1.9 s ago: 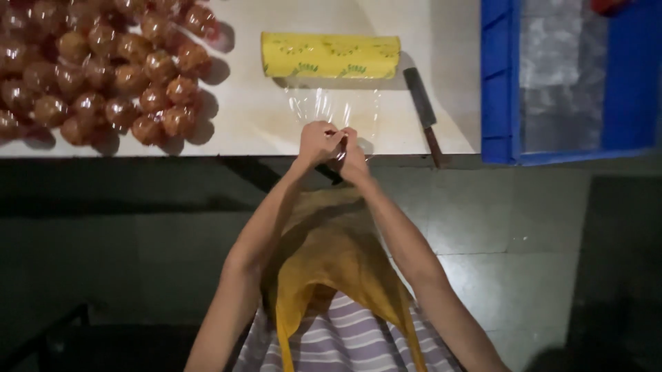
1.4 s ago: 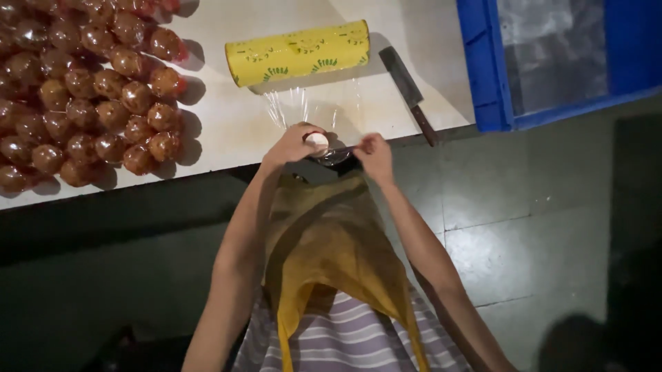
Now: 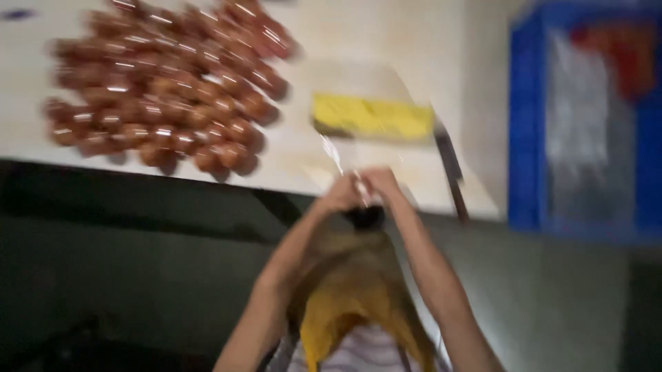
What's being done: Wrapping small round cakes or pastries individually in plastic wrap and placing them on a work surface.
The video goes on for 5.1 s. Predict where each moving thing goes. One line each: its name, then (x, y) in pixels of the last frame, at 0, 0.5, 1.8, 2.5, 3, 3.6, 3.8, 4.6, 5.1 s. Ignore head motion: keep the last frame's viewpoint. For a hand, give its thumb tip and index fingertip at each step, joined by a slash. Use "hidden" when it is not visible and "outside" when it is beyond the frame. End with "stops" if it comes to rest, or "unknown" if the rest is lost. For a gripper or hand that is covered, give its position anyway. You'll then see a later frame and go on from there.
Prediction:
knife with wooden handle: (451, 168) (451, 168) (451, 168) (432, 158) (439, 151) (349, 147) (421, 175) (445, 152) (445, 152)
small cake in red paper cup: (361, 191) (357, 189) (362, 178) (350, 175) (350, 175) (350, 175) (350, 175) (350, 175) (345, 180)
left hand: (369, 202)/(369, 190) (354, 212)/(354, 179) (360, 192)/(368, 178) (332, 162)/(331, 157) (326, 161)/(322, 134) (320, 167)/(318, 134) (319, 165)/(317, 134) (342, 190)/(345, 154) (353, 189)/(356, 169)
right hand: (358, 174)/(362, 182) (356, 171)/(355, 176) (365, 182)/(375, 167) (435, 188)/(447, 161) (443, 165)/(448, 166) (367, 151)/(363, 148) (434, 185)/(430, 181) (393, 184)/(392, 197) (351, 185)/(350, 180)

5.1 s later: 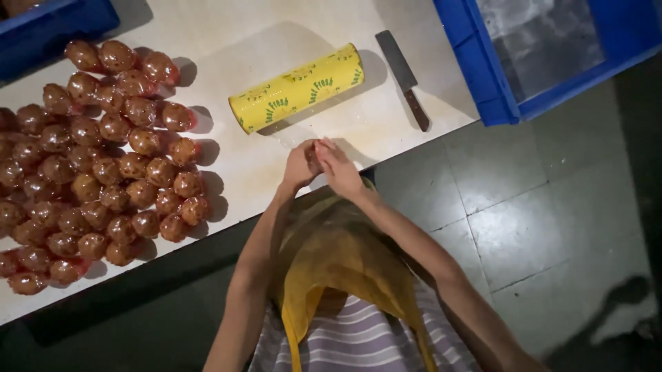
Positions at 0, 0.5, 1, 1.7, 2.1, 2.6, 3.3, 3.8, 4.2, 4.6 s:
small cake in red paper cup: (318, 157) (313, 150) (291, 198) (311, 195) (318, 186) (308, 206) (312, 236) (276, 209) (95, 279) outside
left hand: (329, 165)/(321, 144) (303, 147)/(299, 130) (282, 132)/(287, 124) (281, 139)/(289, 129) (286, 137)/(283, 131) (273, 148)/(273, 122) (275, 139)/(266, 115) (303, 162)/(288, 142) (263, 171)/(257, 137) (245, 197)/(249, 135)
right hand: (326, 162)/(322, 158) (317, 148)/(320, 140) (296, 194)/(282, 181) (313, 186)/(304, 179) (311, 166)/(317, 173) (319, 199)/(307, 174) (344, 227)/(332, 207) (309, 161)/(318, 120) (259, 215)/(243, 162) (254, 237)/(228, 163)

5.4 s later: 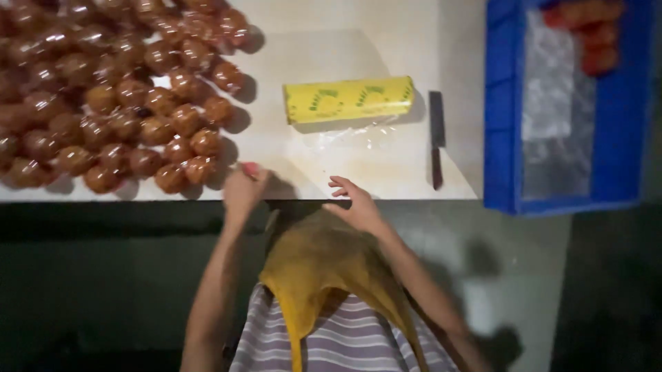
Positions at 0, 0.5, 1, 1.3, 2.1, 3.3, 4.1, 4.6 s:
yellow roll of plastic wrap: (349, 100) (349, 100) (349, 100) (354, 108) (346, 85) hidden (332, 96) (341, 79)
small cake in red paper cup: (248, 172) (233, 158) stops
small cake in red paper cup: (564, 14) (564, 14) (564, 14) (564, 14) (564, 14) hidden hidden outside
left hand: (267, 169)/(251, 169) (308, 138)/(284, 117) (312, 131)/(286, 118) (311, 128)/(291, 118) (281, 51)/(288, 58) (311, 200)/(309, 202) (295, 216)/(291, 225) unknown
right hand: (328, 207)/(333, 176) (400, 149)/(404, 151) (398, 158)/(398, 161) (397, 172)/(395, 167) (415, 78)/(410, 80) (401, 208)/(398, 206) (366, 114)/(367, 85) (546, 6)/outside

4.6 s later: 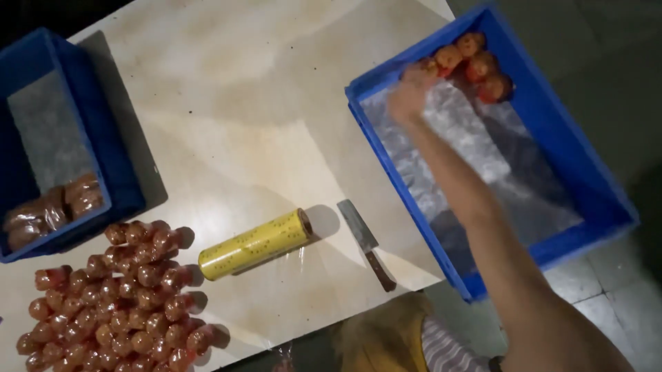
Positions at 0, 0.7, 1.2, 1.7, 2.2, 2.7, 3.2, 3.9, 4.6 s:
small cake in red paper cup: (422, 72) (423, 163) (357, 332) (304, 343) (287, 342) (288, 346) (300, 350) (293, 339) (292, 335)
right hand: (393, 91)/(403, 71) (425, 182)/(421, 156) (362, 329)/(321, 346) (291, 368)/(296, 332) (281, 360)/(279, 331) outside/(284, 331) (355, 341)/(357, 325) (342, 339)/(342, 336) (286, 331)/(289, 336)

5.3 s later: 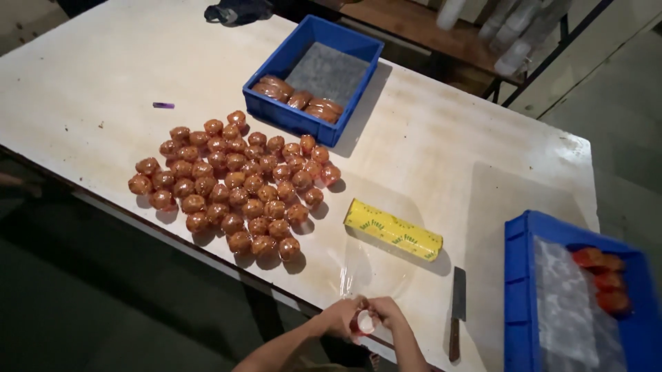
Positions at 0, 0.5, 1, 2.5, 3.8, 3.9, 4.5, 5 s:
knife with wooden handle: (457, 312) (457, 312) (457, 312) (402, 289) (461, 325) stops
left hand: (359, 341)/(366, 306) (356, 338)/(361, 316) (353, 332)/(363, 314) (345, 299)/(348, 272) (351, 319)/(363, 286) (364, 324)/(375, 290) (379, 319)/(378, 308) (369, 295)/(375, 288)
right hand: (364, 299)/(364, 305) (363, 314)/(370, 304) (360, 330)/(363, 311) (410, 298)/(407, 298) (435, 351)/(440, 351) (414, 334)/(413, 346) (384, 313)/(389, 304) (376, 309)/(379, 301)

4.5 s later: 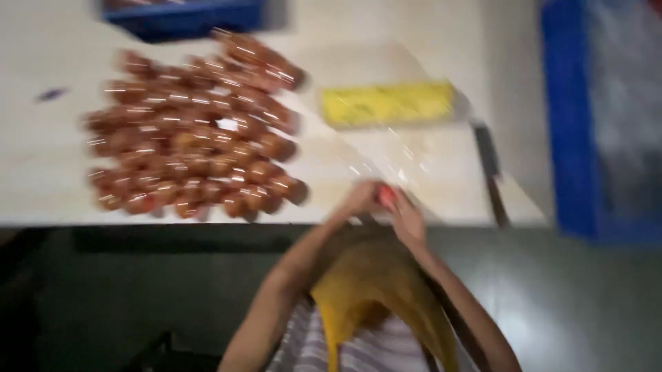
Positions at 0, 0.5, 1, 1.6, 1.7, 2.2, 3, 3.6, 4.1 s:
small cake in red paper cup: (386, 196) (386, 198) (358, 230) (363, 285) (370, 262) (354, 199) (326, 215) (266, 189) (280, 183)
left hand: (389, 209)/(386, 196) (370, 190)/(375, 179) (369, 173)/(368, 163) (366, 185)/(360, 175) (366, 184)/(361, 176) (361, 203)/(354, 184) (315, 211)/(331, 210) (282, 176)/(268, 173) (343, 170)/(318, 157)
right hand: (390, 205)/(394, 191) (382, 202)/(384, 190) (358, 229)/(349, 221) (351, 297)/(341, 261) (355, 280)/(351, 244) (341, 223)/(350, 194) (310, 243)/(304, 210) (363, 223)/(368, 193) (421, 174)/(429, 176)

